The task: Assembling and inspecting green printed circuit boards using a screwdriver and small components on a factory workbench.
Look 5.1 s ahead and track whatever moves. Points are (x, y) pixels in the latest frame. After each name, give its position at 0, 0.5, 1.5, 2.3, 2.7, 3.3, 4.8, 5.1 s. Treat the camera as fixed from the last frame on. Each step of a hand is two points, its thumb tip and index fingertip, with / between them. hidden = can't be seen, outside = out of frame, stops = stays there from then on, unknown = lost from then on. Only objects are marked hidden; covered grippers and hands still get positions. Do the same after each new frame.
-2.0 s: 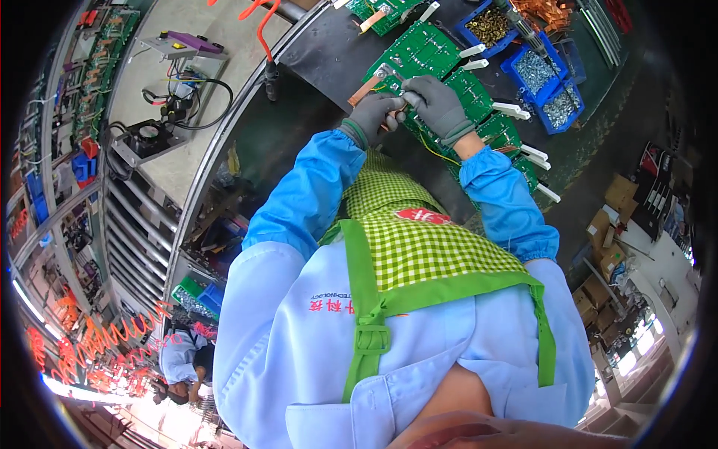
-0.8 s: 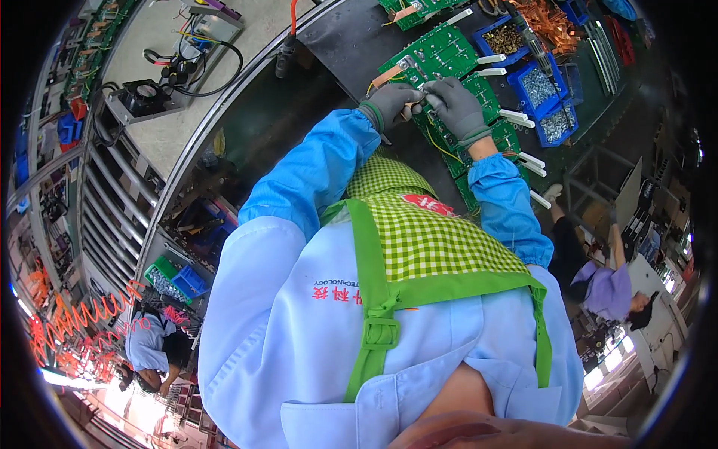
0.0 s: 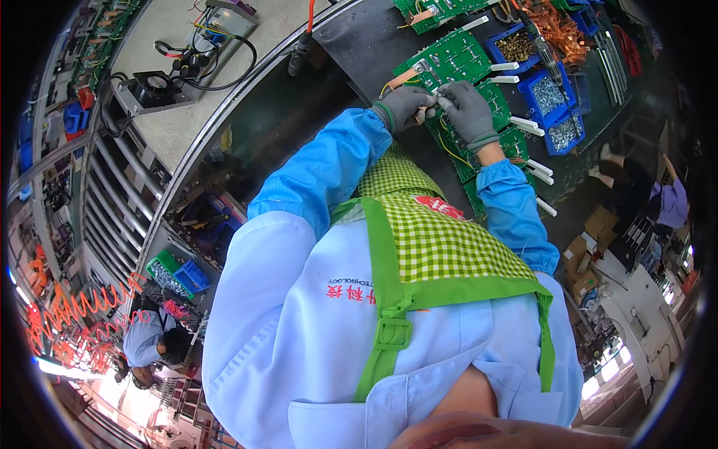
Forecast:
bent copper strip: hidden hidden hidden hidden hidden (495, 155) (447, 138) (448, 138)
left hand: (432, 99)/(436, 101) (431, 103)/(436, 104) (432, 104)/(437, 104) (433, 104)/(440, 104) (424, 104)/(432, 103) (396, 126)/(405, 123) (435, 119)/(438, 123) (434, 117)/(437, 120)
right hand: (444, 98)/(443, 91) (443, 98)/(444, 93) (441, 99)/(444, 94) (438, 97)/(449, 93) (436, 103)/(446, 96) (487, 173)/(494, 167) (453, 165)/(455, 158) (454, 166)/(454, 157)

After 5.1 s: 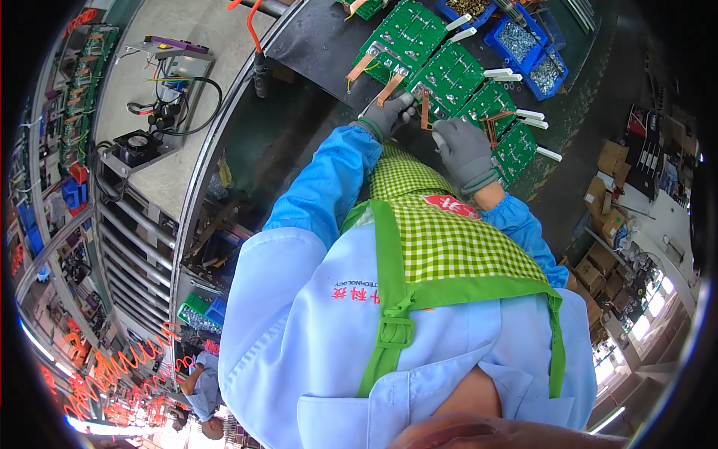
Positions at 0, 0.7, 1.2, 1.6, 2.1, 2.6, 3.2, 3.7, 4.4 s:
bent copper strip: (425, 111) (413, 99) (387, 119) (384, 117) (382, 115) (392, 112) (395, 109) (403, 107) (404, 108)
left hand: (409, 95)/(414, 98) (415, 99)/(418, 104) (396, 99)/(400, 102) (386, 103)/(385, 100) (382, 104)/(385, 103) (392, 101)/(395, 105) (397, 97)/(401, 104) (405, 99)/(408, 104) (408, 95)/(413, 99)
right hand: (440, 138)/(438, 128) (412, 137)/(414, 126) (557, 96)/(559, 92) (535, 76)/(537, 71) (530, 61)/(528, 54) (508, 49)/(504, 46) (515, 53)/(511, 42) (518, 49)/(520, 43) (418, 91)/(417, 84)

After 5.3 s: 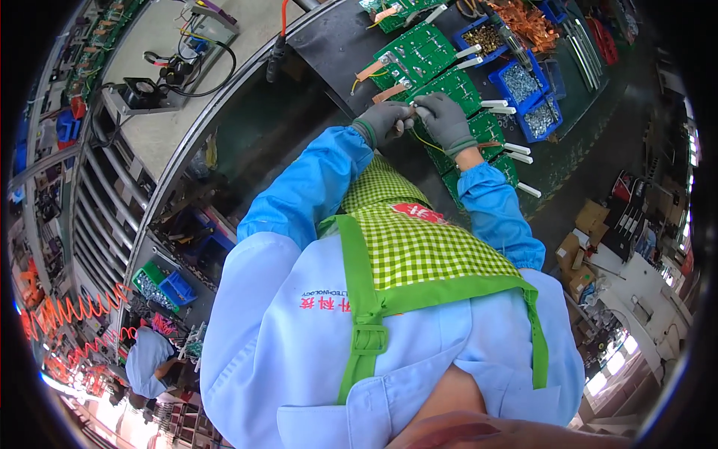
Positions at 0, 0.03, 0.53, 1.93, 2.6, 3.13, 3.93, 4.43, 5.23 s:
bent copper strip: hidden hidden hidden hidden hidden hidden (476, 150) (466, 153) (446, 147)
left hand: (407, 108)/(413, 111) (408, 109)/(414, 112) (408, 114)/(414, 112) (409, 113)/(417, 112) (410, 115)/(418, 112) (404, 111)/(410, 109) (396, 149)/(404, 148) (425, 146)/(427, 149) (412, 123)/(416, 128)
right hand: (418, 108)/(417, 101) (420, 109)/(418, 102) (418, 107)/(421, 103) (418, 107)/(422, 102) (420, 112)/(428, 104) (420, 118)/(423, 108) (479, 162)/(486, 161) (476, 161)/(480, 156) (458, 171)/(463, 165)

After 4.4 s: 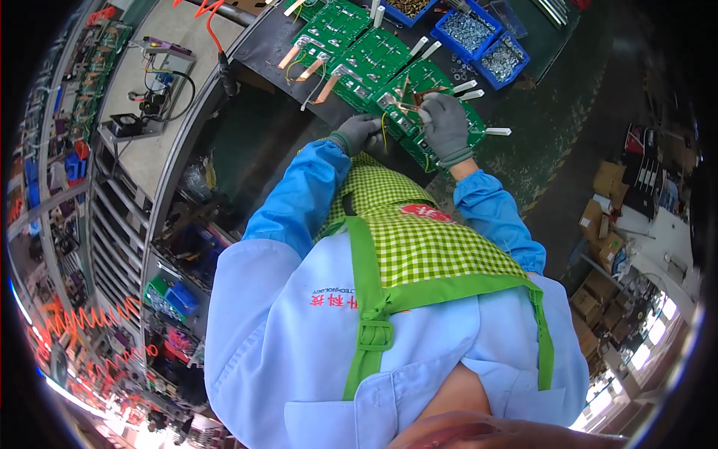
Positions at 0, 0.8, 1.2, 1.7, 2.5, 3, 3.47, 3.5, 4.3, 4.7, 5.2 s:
bent copper strip: (408, 107) (379, 104) (370, 110) (360, 115) (344, 122) hidden hidden hidden (348, 122) (354, 120) (360, 114)
left hand: (376, 116)/(380, 119) (359, 97)/(365, 101) (358, 103)/(369, 103) (367, 98)/(375, 104) (348, 108)/(350, 114) (344, 110)/(347, 114) (347, 108)/(352, 117) (348, 107)/(353, 116) (356, 104)/(359, 112) (360, 103)/(366, 106) (363, 100)/(369, 104)
right hand: (422, 113)/(425, 106) (397, 125)/(402, 117) (384, 124)/(384, 118) (363, 130)/(362, 126) (505, 80)/(510, 74) (484, 70)/(486, 68) (469, 46)/(469, 41) (468, 47)/(467, 41) (450, 31)/(450, 27) (366, 94)/(367, 87) (371, 90)/(372, 83)

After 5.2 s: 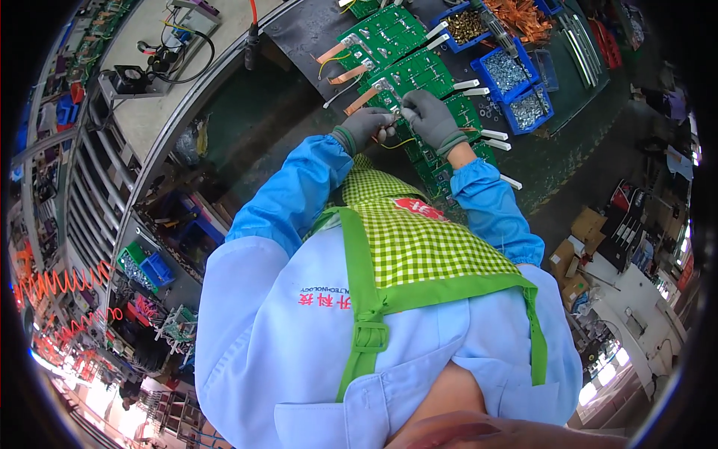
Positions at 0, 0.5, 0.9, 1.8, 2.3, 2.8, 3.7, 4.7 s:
bent copper strip: hidden hidden hidden hidden hidden hidden (453, 143) (461, 198)
left hand: (391, 115)/(395, 121) (391, 115)/(395, 120) (392, 118)/(396, 121) (391, 122)/(397, 120) (392, 121)/(398, 120) (392, 123)/(398, 122) (363, 133)/(371, 134) (410, 127)/(413, 136)
right hand: (403, 110)/(406, 102) (404, 120)/(403, 112) (402, 117)/(401, 109) (403, 116)/(404, 109) (398, 115)/(407, 111) (401, 122)/(406, 109) (444, 157)/(455, 152) (458, 201)/(459, 195)

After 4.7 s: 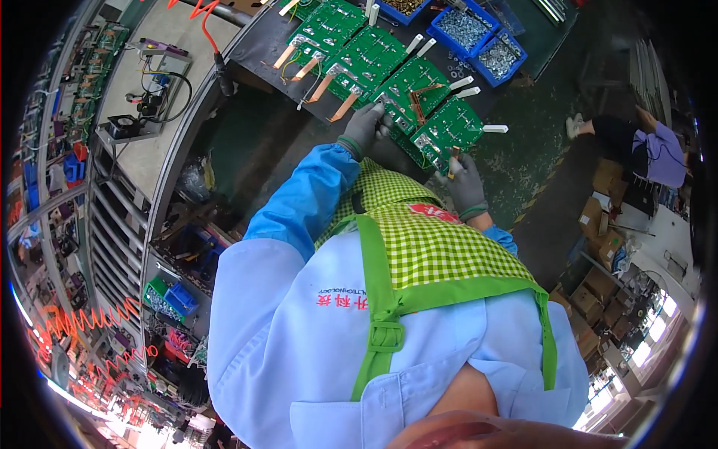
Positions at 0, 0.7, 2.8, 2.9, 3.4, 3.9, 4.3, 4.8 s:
bent copper strip: (453, 163) (462, 149) hidden hidden hidden (383, 124) (364, 142) (362, 137)
left hand: (381, 105)/(388, 113) (355, 118)/(366, 116) (396, 129)/(399, 124) (401, 121)/(402, 121) (397, 114)/(399, 121) (385, 120)/(387, 128) (368, 125)/(372, 132) (368, 122)/(370, 130)
right hand: (451, 167)/(451, 160) (455, 163)/(454, 159) (380, 149)/(385, 144) (382, 151)/(389, 142) (514, 57)/(518, 53) (494, 66)/(495, 53) (486, 63)/(485, 54) (499, 60)/(499, 56)

